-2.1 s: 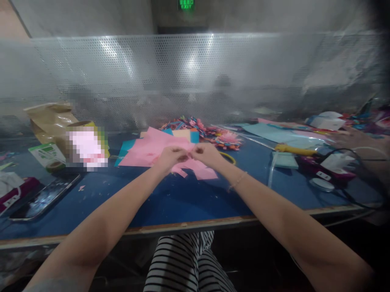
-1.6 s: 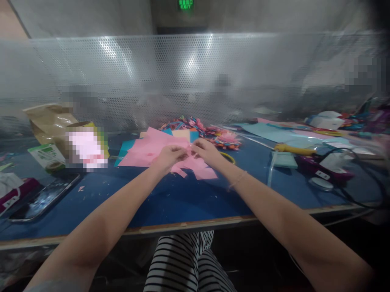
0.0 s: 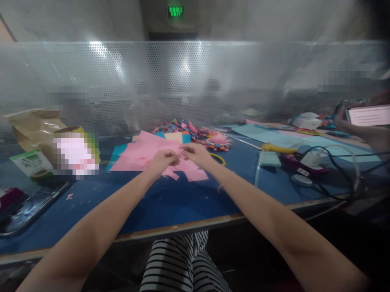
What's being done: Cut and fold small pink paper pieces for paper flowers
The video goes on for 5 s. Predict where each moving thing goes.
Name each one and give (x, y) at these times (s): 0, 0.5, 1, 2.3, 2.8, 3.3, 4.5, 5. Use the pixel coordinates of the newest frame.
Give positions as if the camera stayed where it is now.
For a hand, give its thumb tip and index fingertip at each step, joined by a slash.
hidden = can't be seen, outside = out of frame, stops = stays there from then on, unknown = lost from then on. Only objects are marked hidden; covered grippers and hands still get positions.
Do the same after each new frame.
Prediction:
left hand: (182, 156)/(177, 159) (180, 155)/(174, 156) (180, 157)/(178, 157) (179, 159)/(177, 159) (180, 157)/(180, 158) (181, 159)/(181, 160) (181, 155)/(182, 154) (178, 154)/(174, 150)
right hand: (181, 153)/(178, 150) (179, 155)/(176, 154) (180, 154)/(179, 153) (179, 154)/(182, 150) (180, 150)/(182, 150) (180, 154)/(182, 157) (184, 152)/(182, 153) (181, 152)/(181, 148)

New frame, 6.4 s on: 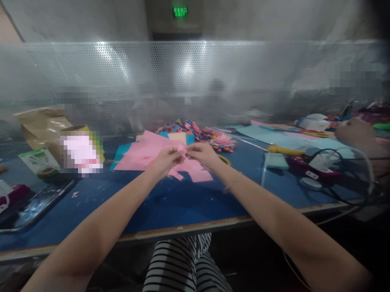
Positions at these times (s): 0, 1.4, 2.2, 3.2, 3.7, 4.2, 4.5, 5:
left hand: (186, 151)/(183, 153) (186, 156)/(182, 157) (183, 151)/(181, 152) (184, 152)/(179, 155) (183, 153)/(180, 156) (182, 153)/(177, 159) (181, 154)/(176, 161) (182, 154)/(178, 157)

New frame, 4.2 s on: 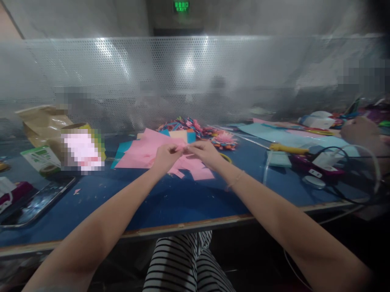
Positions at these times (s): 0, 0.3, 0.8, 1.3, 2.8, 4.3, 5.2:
left hand: (183, 151)/(178, 157) (183, 152)/(177, 158) (184, 152)/(179, 155) (185, 153)/(182, 153) (184, 150)/(182, 150) stops

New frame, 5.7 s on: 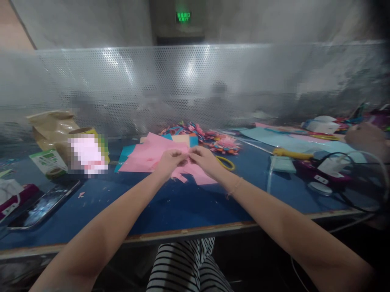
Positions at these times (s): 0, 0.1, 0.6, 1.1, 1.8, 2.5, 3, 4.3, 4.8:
right hand: (190, 155)/(190, 156) (189, 155)/(189, 156) (188, 154)/(187, 155) (189, 152)/(188, 153) (189, 153)/(186, 156) (194, 152)/(192, 155) (188, 155)/(182, 151) (191, 152)/(190, 153) (189, 160)/(186, 159)

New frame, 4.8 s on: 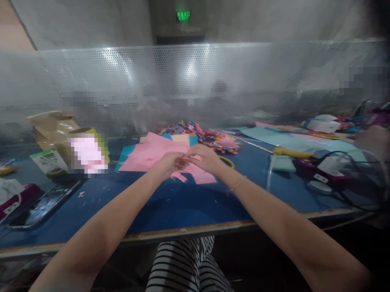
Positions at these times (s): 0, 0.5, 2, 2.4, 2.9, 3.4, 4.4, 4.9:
small folded pink paper piece: (185, 157) (188, 154) (187, 155) (187, 154) (186, 153) (157, 156) (150, 161) (146, 162)
pink paper sheet with cut edges: (191, 170) (191, 170) (191, 170) (191, 170) (191, 170) (191, 170) (187, 163) (188, 161)
left hand: (186, 155)/(188, 157) (188, 156)/(190, 156) (191, 160)/(190, 164) (191, 159)/(190, 164) (190, 157)/(189, 161) (162, 152)/(161, 154) (152, 162)/(153, 160) (181, 161)/(182, 158)
right hand: (188, 159)/(185, 159) (188, 155)/(186, 157) (187, 159)/(188, 157) (188, 159)/(186, 157) (188, 156)/(185, 150) (196, 160)/(196, 160) (200, 159)/(195, 153) (200, 153)/(195, 147)

